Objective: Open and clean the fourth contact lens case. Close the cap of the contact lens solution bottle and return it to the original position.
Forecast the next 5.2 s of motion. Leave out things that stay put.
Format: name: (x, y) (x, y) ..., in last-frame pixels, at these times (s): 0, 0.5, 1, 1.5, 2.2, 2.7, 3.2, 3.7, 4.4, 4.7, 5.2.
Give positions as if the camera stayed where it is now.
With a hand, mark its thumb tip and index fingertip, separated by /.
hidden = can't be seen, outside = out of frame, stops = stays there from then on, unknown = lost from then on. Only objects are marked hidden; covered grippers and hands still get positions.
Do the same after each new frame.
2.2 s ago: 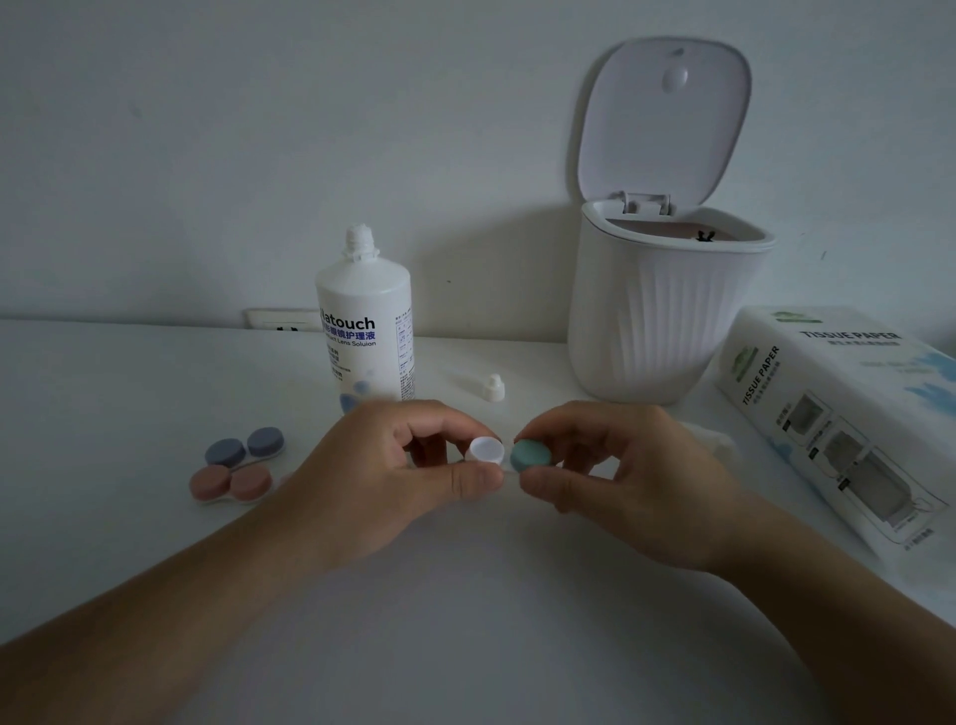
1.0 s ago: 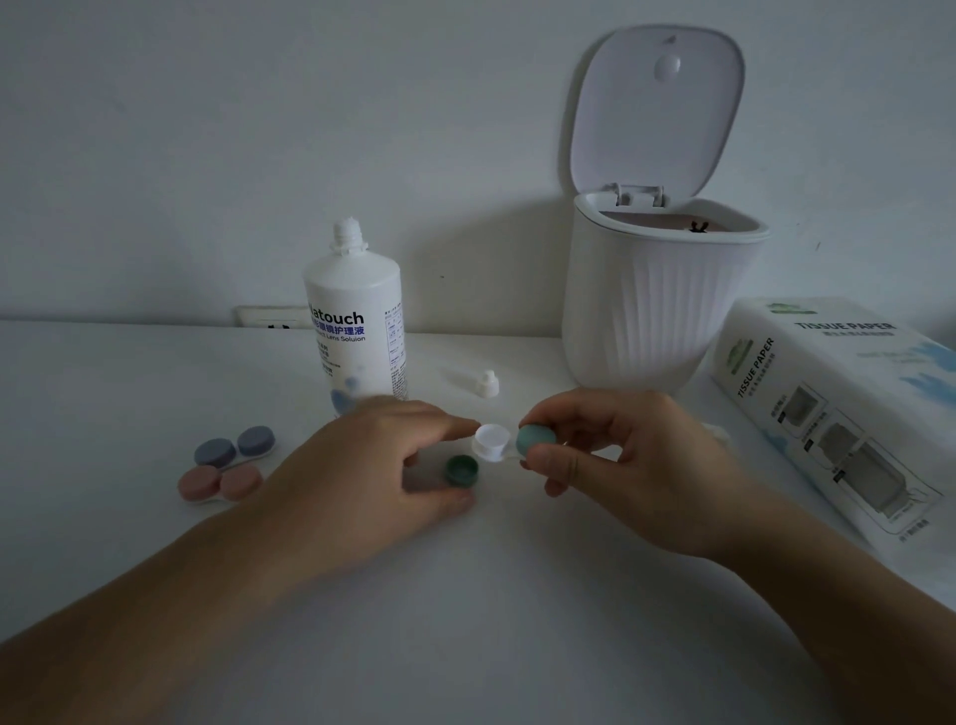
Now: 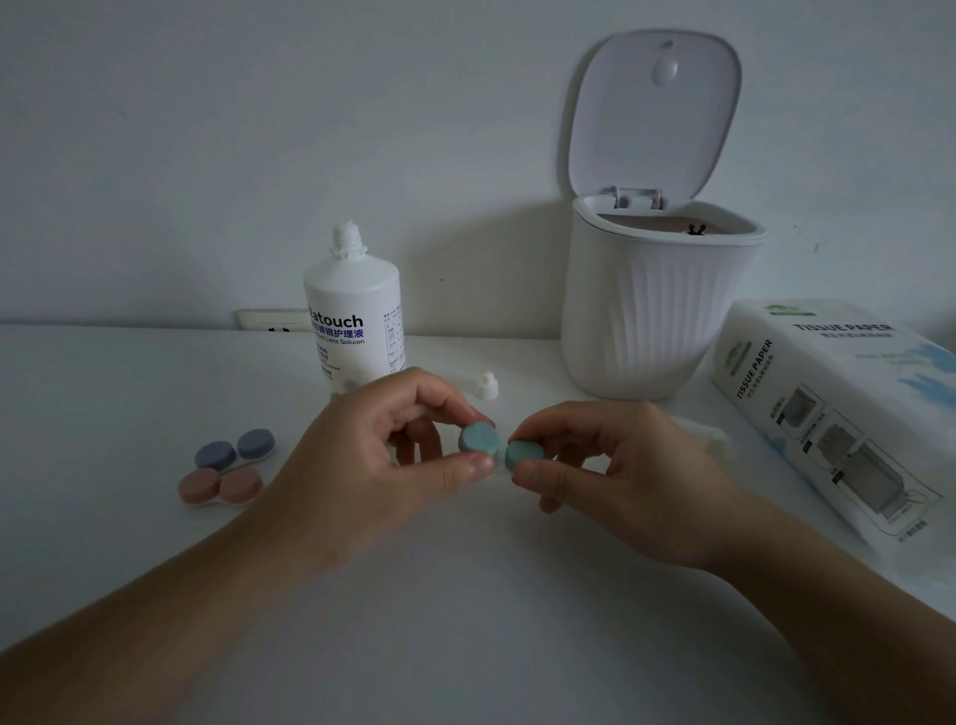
white and teal contact lens case: (502, 454) (503, 451) (503, 451) (501, 454) (500, 456) (497, 457) (495, 462) (497, 467) (502, 489) stops
teal lens case cap: (480, 438) (480, 442) (481, 445) (479, 446) (477, 450) (474, 452) (472, 456) (475, 463) (484, 488) stops
white contact lens solution bottle: (357, 329) (357, 329) (357, 329) (357, 329) (357, 329) (357, 329) (357, 329) (357, 329) (357, 329) (341, 342) (349, 342)
left hand: (486, 463)/(473, 425) (486, 465)/(480, 430) (479, 461)/(488, 432) (488, 472)/(486, 439) (490, 483)/(475, 435) (491, 469)/(478, 458) (491, 473)/(477, 466) (488, 491)/(488, 462) (351, 339)/(291, 274) (375, 362)/(335, 286) (392, 378)/(351, 307)
right hand: (515, 468)/(508, 457) (514, 465)/(510, 454) (516, 464)/(512, 453) (513, 467)/(505, 448) (510, 471)/(502, 451) (511, 471)/(504, 457) (508, 477)/(501, 463) (513, 490)/(502, 463) (513, 499)/(504, 449) (505, 405)/(505, 383) (481, 382)/(487, 390)

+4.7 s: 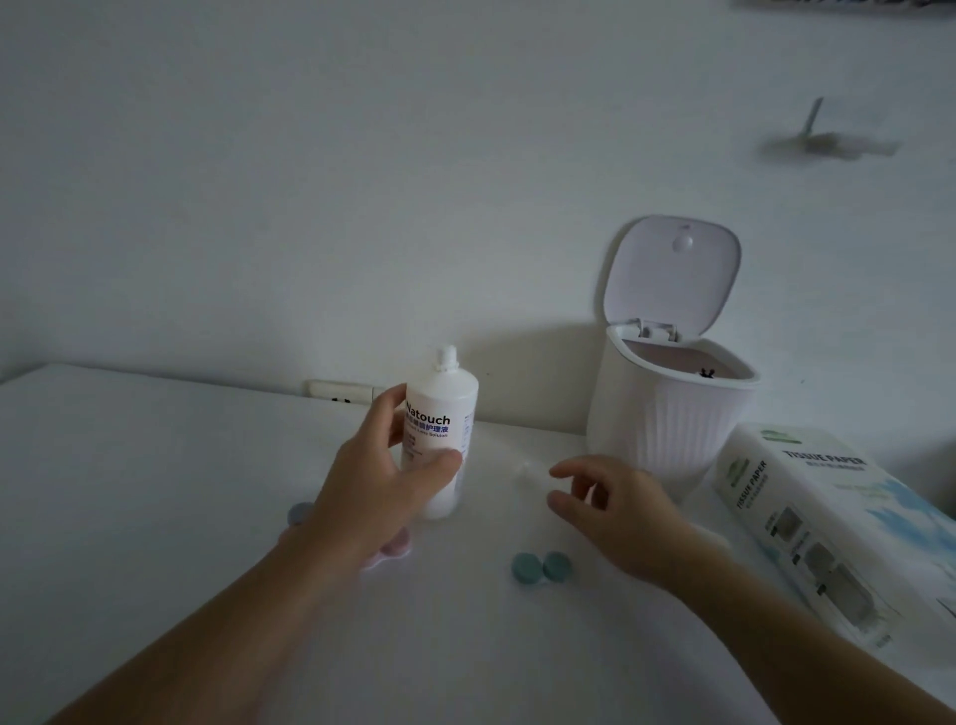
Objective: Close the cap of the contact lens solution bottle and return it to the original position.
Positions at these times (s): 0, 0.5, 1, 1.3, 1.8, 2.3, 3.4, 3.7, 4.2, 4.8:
white contact lens solution bottle: (439, 438) (440, 436) (467, 445) (485, 464) (497, 477) (504, 485) (511, 494) (510, 493) (533, 513) (533, 500)
small white bottle cap: (527, 475) (523, 474) (583, 434) (591, 447) (586, 464) (590, 476) (597, 490) hidden hidden hidden
left hand: (454, 453)/(429, 389) (463, 465)/(435, 404) (471, 493)/(466, 411) (472, 508)/(478, 422) (482, 519)/(497, 432) (491, 525)/(505, 438) (494, 531)/(512, 447) (492, 528)/(509, 444) (526, 573)/(517, 436) (527, 540)/(501, 446)
right hand: (546, 495)/(545, 474) (520, 469)/(522, 476) (578, 444)/(572, 421) (588, 459)/(581, 435) (584, 472)/(575, 457) (604, 467)/(597, 450) (615, 450)/(612, 512) (587, 471)/(602, 509) (624, 471)/(650, 533) (616, 451)/(626, 522)

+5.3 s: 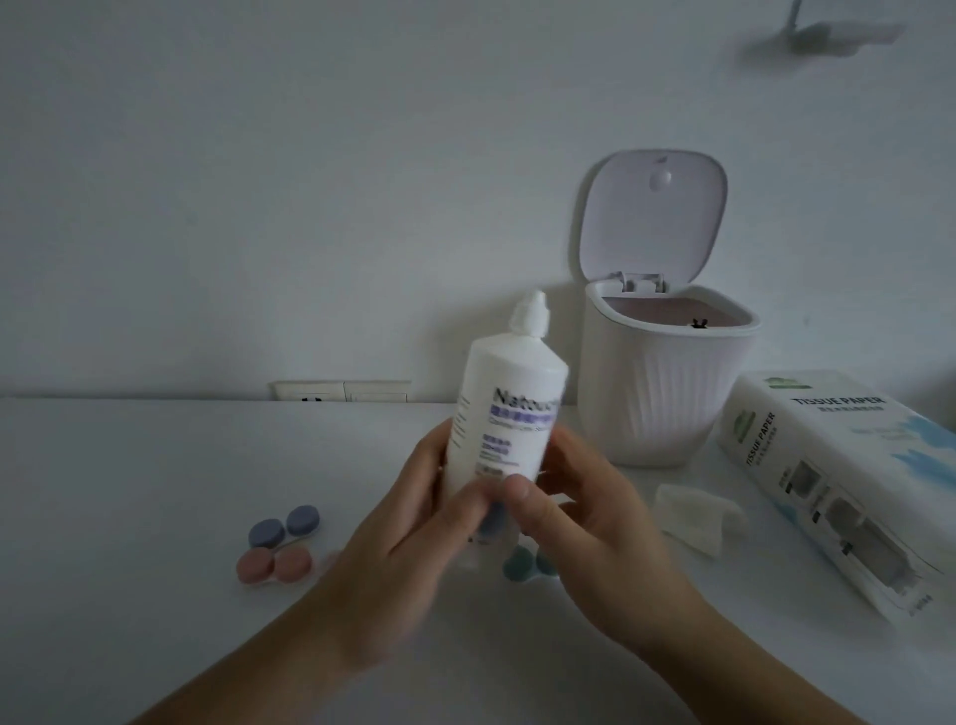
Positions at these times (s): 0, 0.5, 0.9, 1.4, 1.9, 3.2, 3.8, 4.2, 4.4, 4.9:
white contact lens solution bottle: (503, 429) (579, 351) (936, 177) hidden hidden hidden hidden hidden hidden hidden
small white bottle cap: (530, 314) (579, 255) (852, 104) hidden hidden hidden hidden hidden hidden hidden
left hand: (499, 484)/(505, 419) (561, 383)/(558, 363) (479, 234)/(526, 224) (938, 282)/(947, 323) unknown
right hand: (507, 485)/(496, 432) (564, 355)/(559, 348) (955, 159)/(866, 200) unknown

